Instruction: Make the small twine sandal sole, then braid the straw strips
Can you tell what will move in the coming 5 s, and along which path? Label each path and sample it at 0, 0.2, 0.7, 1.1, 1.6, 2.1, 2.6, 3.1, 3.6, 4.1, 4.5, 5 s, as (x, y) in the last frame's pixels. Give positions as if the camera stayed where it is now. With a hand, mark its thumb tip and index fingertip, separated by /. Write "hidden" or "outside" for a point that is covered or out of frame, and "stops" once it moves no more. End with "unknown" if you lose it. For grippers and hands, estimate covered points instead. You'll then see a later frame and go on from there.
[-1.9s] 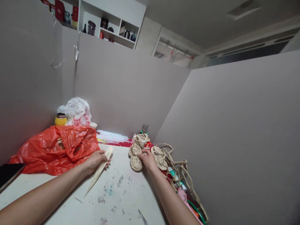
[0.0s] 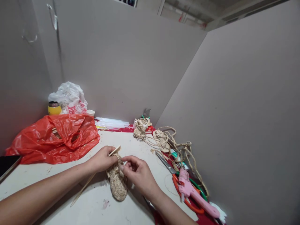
woven twine sandal sole: (117, 178) (117, 178) (122, 173) (122, 173) (121, 169) (118, 169) (120, 169) (121, 173) (121, 175) (122, 173) (123, 176) (122, 177)
long tapered straw leaf: (92, 177) (92, 177) (96, 179) (99, 181) (99, 180) (99, 181) (100, 181) (99, 185) (99, 185) (99, 181) (99, 185) (99, 184)
left hand: (116, 159)/(118, 161) (116, 160)/(117, 161) (124, 164)/(123, 160) (122, 166)/(121, 166) (124, 163)/(123, 163) (122, 164)/(123, 162) (124, 163)/(125, 161) (122, 171)/(126, 167) (123, 171)/(127, 168) (125, 166)/(129, 161) (124, 172)/(131, 164) (124, 168)/(128, 166)
right hand: (121, 166)/(121, 163) (120, 169)/(121, 170) (124, 164)/(127, 165) (124, 164)/(127, 164) (124, 163)/(128, 164) (123, 165)/(125, 165) (126, 162)/(125, 161) (124, 168)/(122, 162) (123, 169)/(120, 163) (125, 163)/(122, 162) (124, 168)/(121, 161) (124, 169)/(120, 160)

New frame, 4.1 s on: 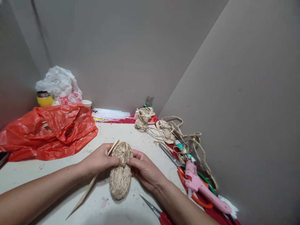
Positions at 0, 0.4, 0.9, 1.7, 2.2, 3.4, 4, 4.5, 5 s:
woven twine sandal sole: (121, 171) (121, 173) (120, 176) (117, 174) (117, 167) (118, 171) (115, 170) (115, 171) (104, 182)
left hand: (124, 163)/(129, 156) (123, 169)/(131, 160) (122, 165)/(127, 162) (122, 163)/(126, 161) (118, 157)/(121, 155) (123, 161)/(125, 160) (120, 162)/(124, 158) (119, 161)/(123, 158) (119, 160)/(122, 157)
right hand: (124, 159)/(120, 157) (122, 165)/(120, 157) (122, 166)/(118, 155) (127, 164)/(122, 160) (123, 167)/(125, 162) (127, 169)/(124, 172) (126, 172)/(124, 166) (124, 169)/(125, 171) (127, 155)/(130, 152)

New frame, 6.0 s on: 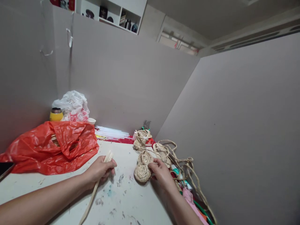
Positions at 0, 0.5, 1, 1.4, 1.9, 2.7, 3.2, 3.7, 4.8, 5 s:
long tapered straw leaf: (96, 187) (96, 188) (96, 196) (96, 195) (96, 189) (96, 190) (102, 189) (104, 182) (116, 187) (117, 187)
red-handled scissors: hidden hidden hidden hidden hidden (164, 204) (168, 194) stops
left hand: (116, 164)/(115, 166) (120, 164)/(118, 168) (124, 171)/(118, 182) (121, 160)/(120, 180) (115, 154)/(118, 169) (114, 155)/(119, 169) (113, 153)/(121, 157) (113, 155)/(111, 157) (109, 163)/(113, 154) (110, 161)/(113, 155)
right hand: (149, 164)/(150, 162) (149, 163)/(148, 157) (125, 170)/(126, 182) (135, 156)/(137, 169) (139, 216)/(139, 208) (167, 201)/(160, 187) (115, 165)/(115, 166) (111, 159)/(114, 167) (114, 159)/(114, 163) (114, 159)/(114, 163)

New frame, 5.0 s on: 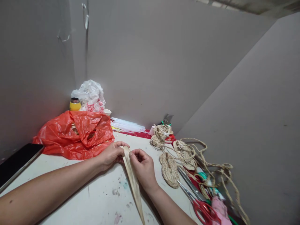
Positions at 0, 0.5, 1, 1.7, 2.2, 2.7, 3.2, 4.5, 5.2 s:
long tapered straw leaf: (133, 182) (130, 180) (129, 182) (128, 181) (133, 169) (107, 150) (107, 175) (112, 174) (111, 171)
bunch of thin straw strips: hidden hidden hidden hidden hidden (163, 160) (141, 178) (142, 174) (141, 175)
left hand: (126, 155)/(129, 148) (131, 151)/(126, 152) (132, 152)/(126, 154) (132, 152)/(127, 155) (130, 142)/(128, 146) (114, 126)/(109, 132) (130, 155)/(135, 150) (135, 152)/(136, 152) (132, 149)/(130, 153)
right hand: (130, 153)/(130, 157) (132, 151)/(131, 154) (131, 152)/(130, 156) (131, 152)/(130, 157) (141, 144)/(139, 148) (169, 136)/(175, 138) (130, 149)/(131, 153) (137, 149)/(138, 153) (132, 150)/(137, 157)

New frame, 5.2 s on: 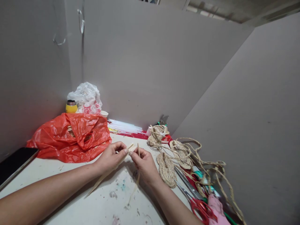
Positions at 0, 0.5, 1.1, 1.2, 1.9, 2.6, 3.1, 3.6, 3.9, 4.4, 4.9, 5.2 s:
long tapered straw leaf: (108, 173) (110, 172) (116, 177) (116, 177) (121, 174) (116, 130) (116, 131) (130, 176) (129, 176) (136, 178) (136, 180) (134, 182)
bunch of thin straw strips: (138, 176) (138, 177) (137, 177) (137, 179) (138, 178) (149, 164) (158, 160) (145, 178) (143, 178) (139, 158) stops
left hand: (129, 150)/(127, 154) (131, 150)/(127, 153) (130, 152)/(127, 154) (130, 152)/(127, 154) (130, 152)/(127, 155) (117, 120)/(115, 125) (108, 111)/(107, 111) (131, 154)/(127, 153) (130, 154)/(129, 146) (128, 153)/(126, 156) stops
right hand: (129, 151)/(134, 158) (129, 151)/(135, 158) (129, 153)/(135, 158) (129, 154)/(135, 158) (129, 154)/(133, 160) (150, 142)/(152, 146) (164, 138)/(167, 143) (129, 152)/(132, 153) (129, 154)/(132, 155) (128, 156)/(130, 159) stops

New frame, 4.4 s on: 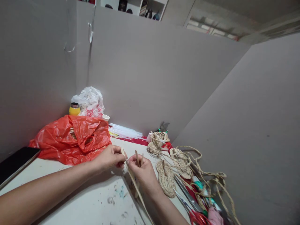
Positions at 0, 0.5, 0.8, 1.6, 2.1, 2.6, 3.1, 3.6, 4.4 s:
long tapered straw leaf: (135, 184) (135, 186) (133, 188) (128, 186) (124, 188) (125, 190) (124, 150) (114, 158) (100, 171)
bunch of thin straw strips: (138, 164) (138, 163) (138, 164) (137, 185) (136, 186) (138, 189) (142, 182) (142, 183) (141, 185)
left hand: (128, 158)/(126, 161) (126, 160)/(128, 160) (128, 159)/(127, 160) (129, 162)/(127, 158) (129, 161)/(128, 154) (129, 160)/(126, 151) (121, 139)/(118, 127) unknown
right hand: (128, 161)/(130, 164) (129, 161)/(131, 164) (128, 161)/(130, 166) (129, 160)/(131, 163) (127, 160)/(131, 165) (127, 161)/(130, 164) (136, 159)/(138, 162) (131, 162)/(133, 165) (131, 154)/(130, 162)

